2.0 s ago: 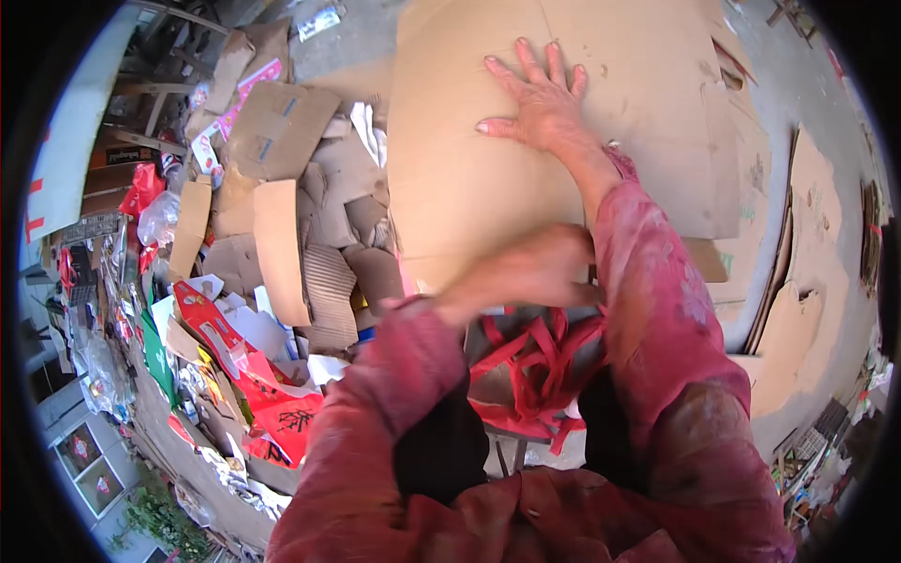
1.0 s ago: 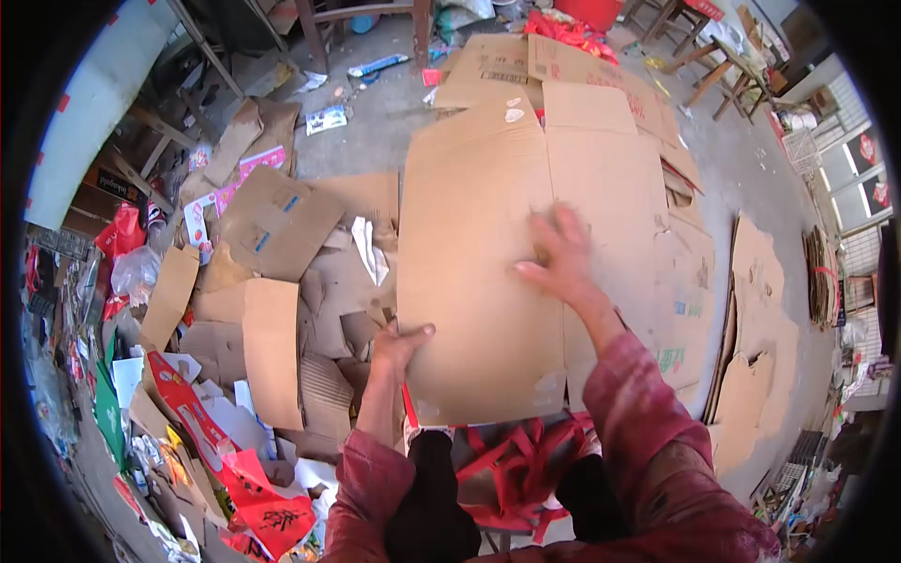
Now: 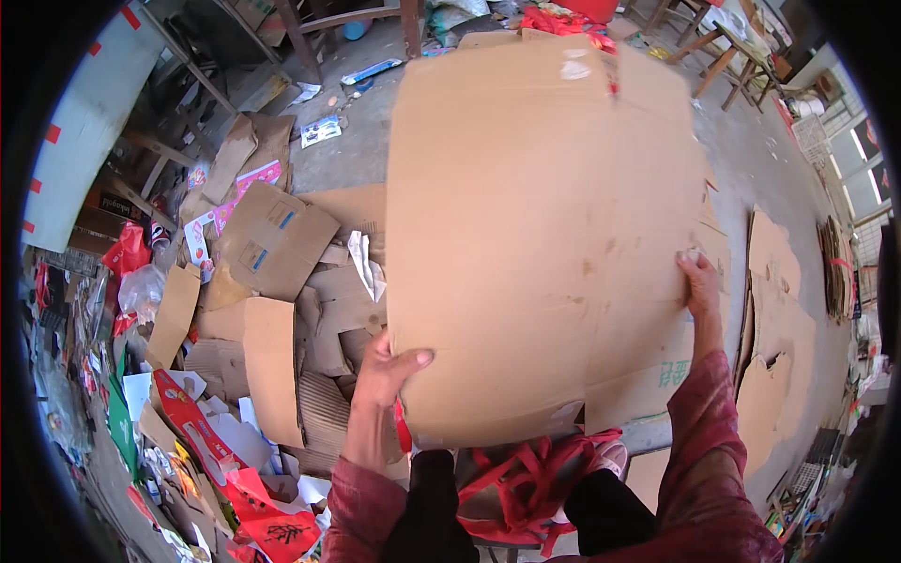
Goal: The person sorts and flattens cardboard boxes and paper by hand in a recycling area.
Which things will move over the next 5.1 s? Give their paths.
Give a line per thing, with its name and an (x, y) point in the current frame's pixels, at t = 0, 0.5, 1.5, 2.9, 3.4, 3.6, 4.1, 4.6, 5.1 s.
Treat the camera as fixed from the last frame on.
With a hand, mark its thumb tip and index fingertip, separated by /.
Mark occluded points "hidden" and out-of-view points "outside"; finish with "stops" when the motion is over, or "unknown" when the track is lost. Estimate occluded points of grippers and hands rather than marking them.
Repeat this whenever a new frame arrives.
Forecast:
large flattened brown cardboard box: (542, 239) (550, 243) (535, 265) (539, 251) stops
left hand: (431, 352)/(424, 321) (436, 293)/(433, 269) (440, 340)/(425, 312) (542, 298)/(535, 243) (542, 304)/(531, 251) (539, 305)/(529, 252) (537, 303)/(531, 254) (537, 300)/(527, 250) (342, 489)/(317, 466)
right hand: (676, 258)/(676, 250) (669, 236)/(671, 234) (517, 274)/(535, 212) (525, 259)/(540, 207) (566, 171)/(592, 131) (563, 175)/(588, 138) (567, 199)/(598, 158) (556, 260)/(574, 215) (642, 321)/(640, 284)

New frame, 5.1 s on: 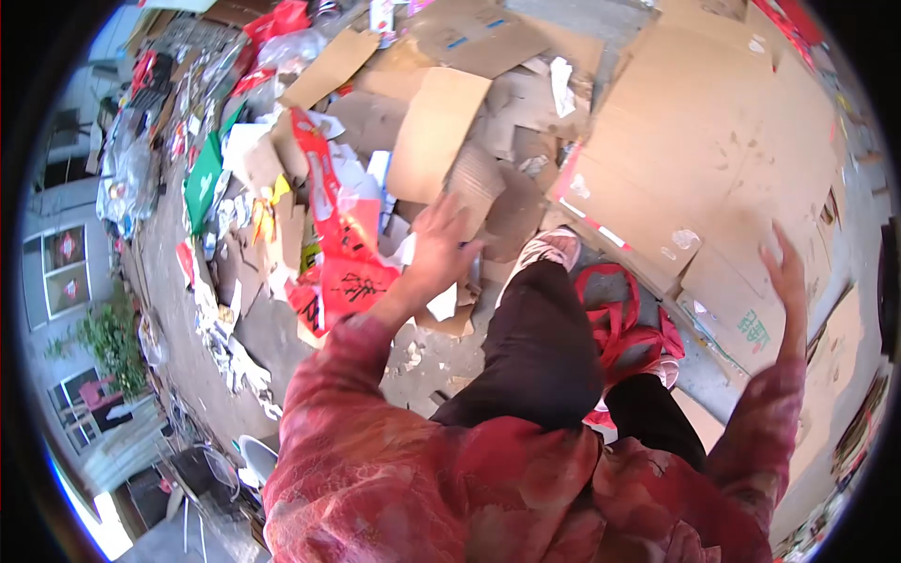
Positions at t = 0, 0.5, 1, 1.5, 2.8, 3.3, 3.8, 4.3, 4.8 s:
large flattened brown cardboard box: (704, 155) (704, 155) (704, 155) (704, 155) (704, 155) (704, 155) (704, 155) (715, 156) (725, 157)
torn red and white paper bag with calligraphy: (352, 284) (357, 290) (378, 299) (330, 388) (465, 310) (497, 286) (622, 251) (851, 391) (750, 477)
flattened red carton with white inside: (321, 183) (321, 183) (321, 183) hidden (341, 212) (359, 200) (496, 203) (828, 271) (765, 432)
left hand: (475, 244)/(467, 209) (345, 288)/(314, 257) (349, 288)/(341, 269) (239, 369)/(239, 323) (320, 237)/(308, 228) (352, 221)/(347, 207) (483, 413)/(529, 396) (724, 511)/(765, 482) (682, 310)/(723, 296)
right hand: (765, 250)/(775, 224) (746, 456)/(762, 439) (723, 510)/(744, 491) (482, 449)/(596, 374) (489, 344)/(520, 301) (511, 313)/(529, 283) (556, 316)/(541, 266) (809, 409)/(817, 385) (753, 461)/(755, 455)

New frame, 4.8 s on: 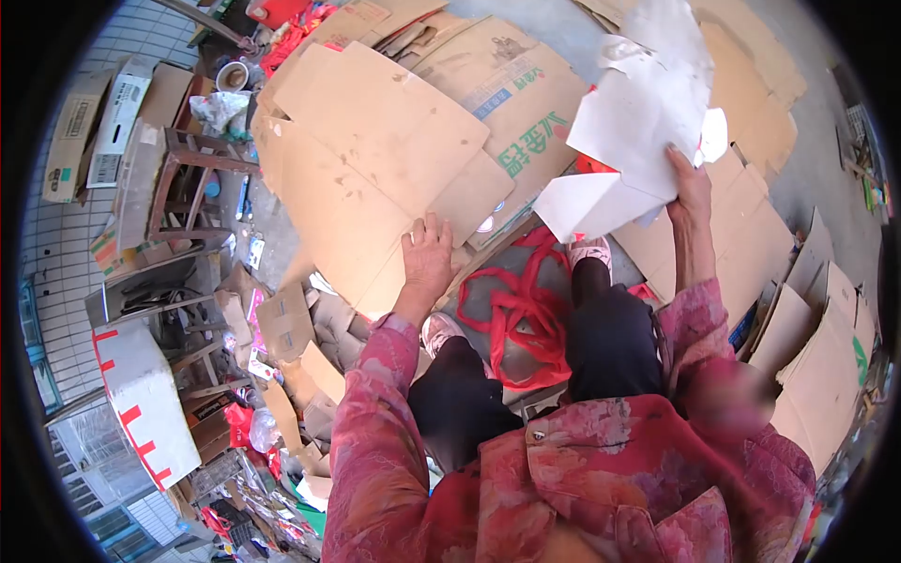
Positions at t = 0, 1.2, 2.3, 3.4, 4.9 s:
large flattened brown cardboard box: (373, 169) (309, 173) (267, 228) (400, 180) (370, 163)
torn red and white paper bag with calligraphy: (708, 138) (639, 73) (360, 114) hidden hidden
flattened red carton with white inside: (636, 127) (560, 112) (349, 169) hidden hidden
left hand: (458, 266)/(447, 222) (353, 257)/(347, 232) (331, 270)/(313, 253) (377, 204)/(347, 179) (385, 209)/(356, 185)
right hand: (670, 148)/(673, 137) (609, 108)/(607, 98) (368, 145)/(379, 137) (362, 132)/(360, 86) (343, 131)/(340, 98)

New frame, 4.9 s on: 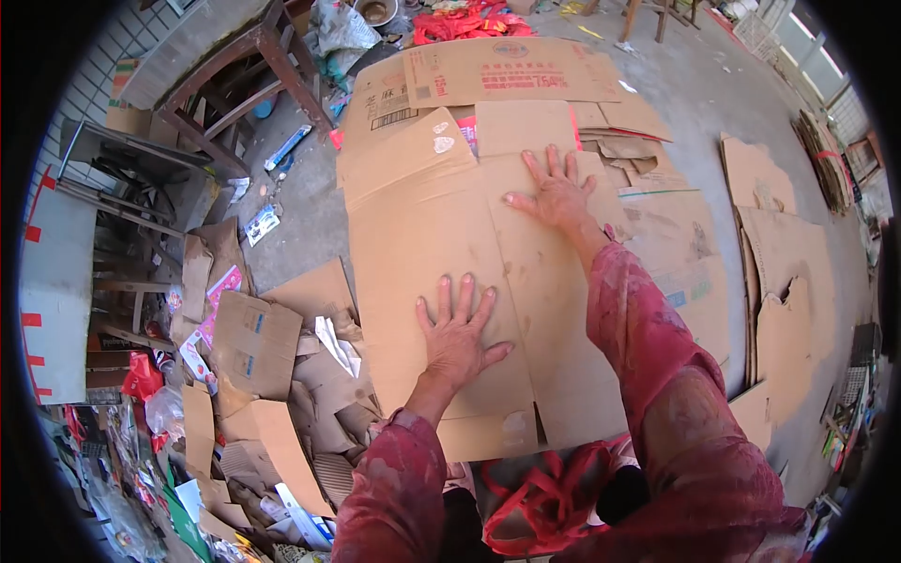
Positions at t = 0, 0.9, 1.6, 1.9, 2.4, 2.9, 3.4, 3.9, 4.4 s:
left hand: (509, 352)/(491, 294) (514, 370)/(510, 316) (726, 555)/(766, 516) outside/(777, 535) outside/(738, 539) outside unknown
right hand: (510, 202)/(532, 155) outside outside outside outside unknown

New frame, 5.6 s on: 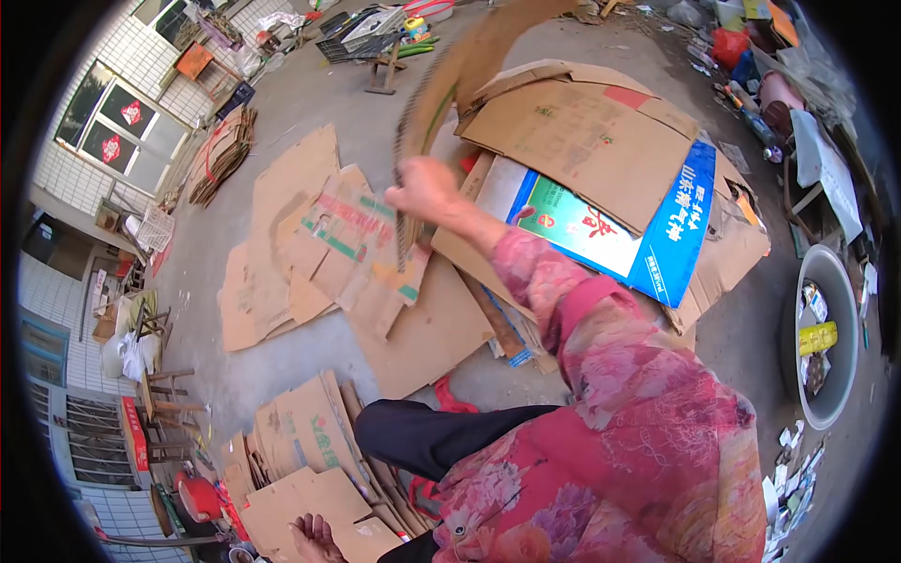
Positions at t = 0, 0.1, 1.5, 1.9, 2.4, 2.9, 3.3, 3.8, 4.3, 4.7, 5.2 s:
flattened box with green stripe: (450, 91) (405, 123) (287, 247) stops
flattened box with red stripe: (577, 141) (577, 141) (570, 132) (544, 168) (476, 238) (336, 257) (360, 291) stops
blue and green printed flattened box: (612, 225) (612, 225) (612, 225) (612, 225) (612, 225) (612, 225) (594, 187) (576, 176) (493, 232) (497, 236) (543, 214)
left hand: (285, 521)/(298, 514) (282, 511)/(295, 502) (310, 530)/(320, 519) (306, 509)/(316, 499) (353, 390)/(380, 369) (254, 382)/(265, 367) (307, 395)/(303, 393) (293, 476)/(296, 468) (309, 519)/(309, 508) outside outside
right hand: (393, 191)/(407, 184) (346, 210)/(359, 202) (581, 195)/(584, 200) (474, 281)/(478, 275) (415, 424)/(411, 419) (602, 272)/(625, 255) (668, 259)/(680, 264) (640, 219)/(633, 211) (582, 220)/(573, 210) (539, 263)/(540, 259) (573, 288)/(578, 272)

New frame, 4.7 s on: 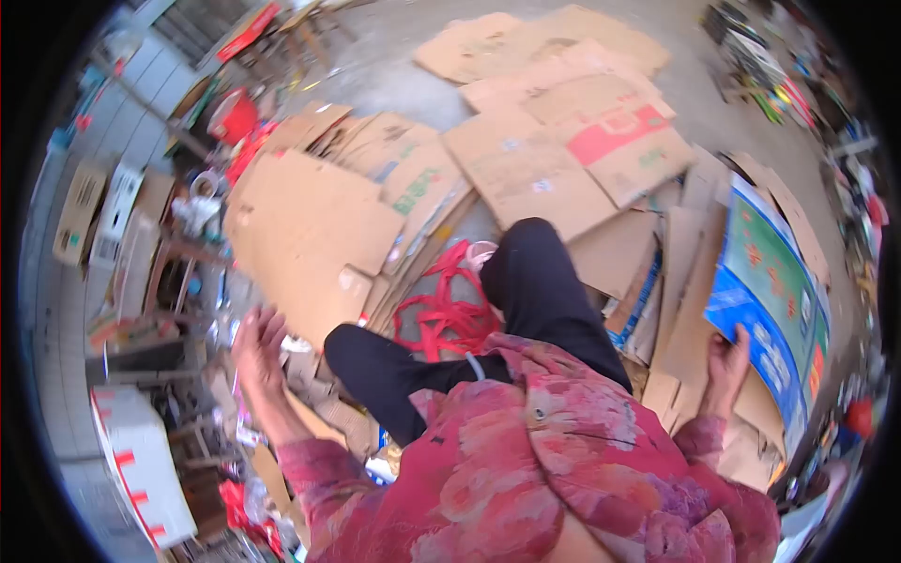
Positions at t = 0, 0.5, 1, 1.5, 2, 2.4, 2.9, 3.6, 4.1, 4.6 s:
blue and green printed flattened box: (771, 289) (772, 311) (820, 363) (806, 357) (843, 342) (863, 260) (874, 249) (843, 243) (845, 220) (861, 322)
plain brown folded cardboard sheet: (697, 303) (697, 303) (697, 303) (709, 307) (779, 276) hidden hidden hidden hidden hidden
left hand: (253, 313)/(261, 305) (299, 278)/(308, 269) (371, 225)/(380, 217) (391, 233)/(399, 224) (394, 238)/(404, 229) (369, 251)/(378, 238) (361, 261)/(370, 248) unknown
right hand: (739, 324)/(739, 323) (714, 359)/(720, 356) (778, 447)/(781, 443) (719, 389)/(714, 392) (825, 339)/(822, 336) unknown

